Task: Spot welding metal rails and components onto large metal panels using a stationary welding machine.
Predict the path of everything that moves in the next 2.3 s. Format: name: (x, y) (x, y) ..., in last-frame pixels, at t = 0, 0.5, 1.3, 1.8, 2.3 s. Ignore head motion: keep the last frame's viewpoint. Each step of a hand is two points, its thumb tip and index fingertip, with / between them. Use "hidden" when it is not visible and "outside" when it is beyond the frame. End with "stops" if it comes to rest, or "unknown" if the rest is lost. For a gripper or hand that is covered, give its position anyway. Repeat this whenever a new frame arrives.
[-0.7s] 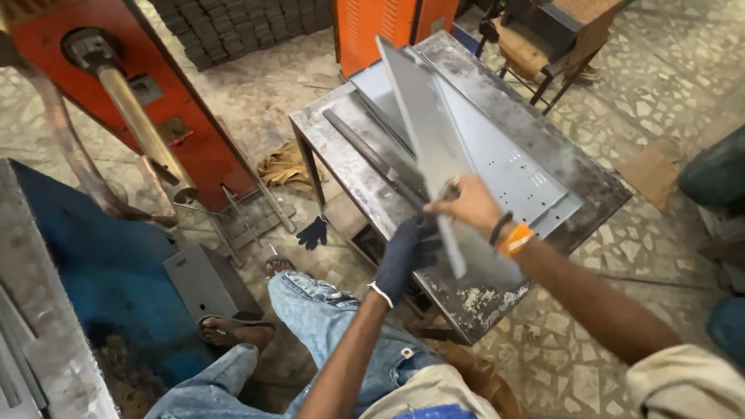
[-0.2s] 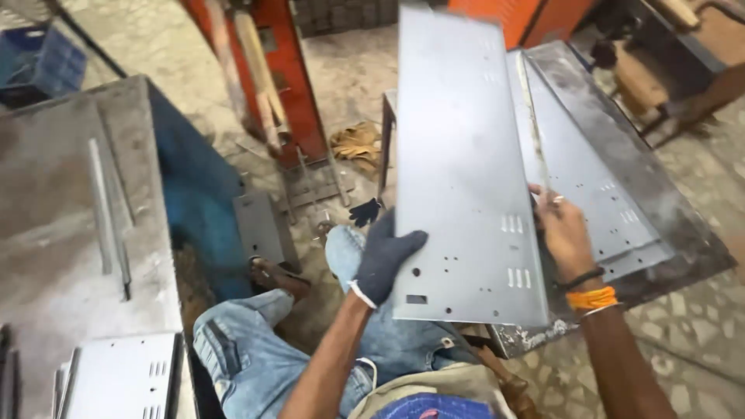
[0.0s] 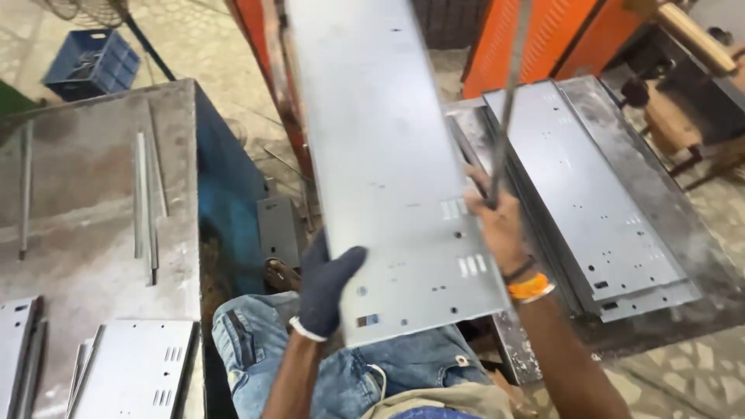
large perforated metal panel: (390, 163) (299, 187) (298, 176) (308, 172) (325, 170)
thin metal rail: (509, 105) (420, 131) (286, 125) (283, 106) (312, 95)
left hand: (364, 253)/(359, 223) (252, 268)/(248, 236) (172, 221)/(142, 159) (138, 162)/(144, 157) (110, 209)/(112, 209)
right hand: (465, 197)/(467, 172) (457, 178)/(442, 187) (297, 123)/(300, 103) (313, 97)/(323, 92) (336, 94)/(335, 89)

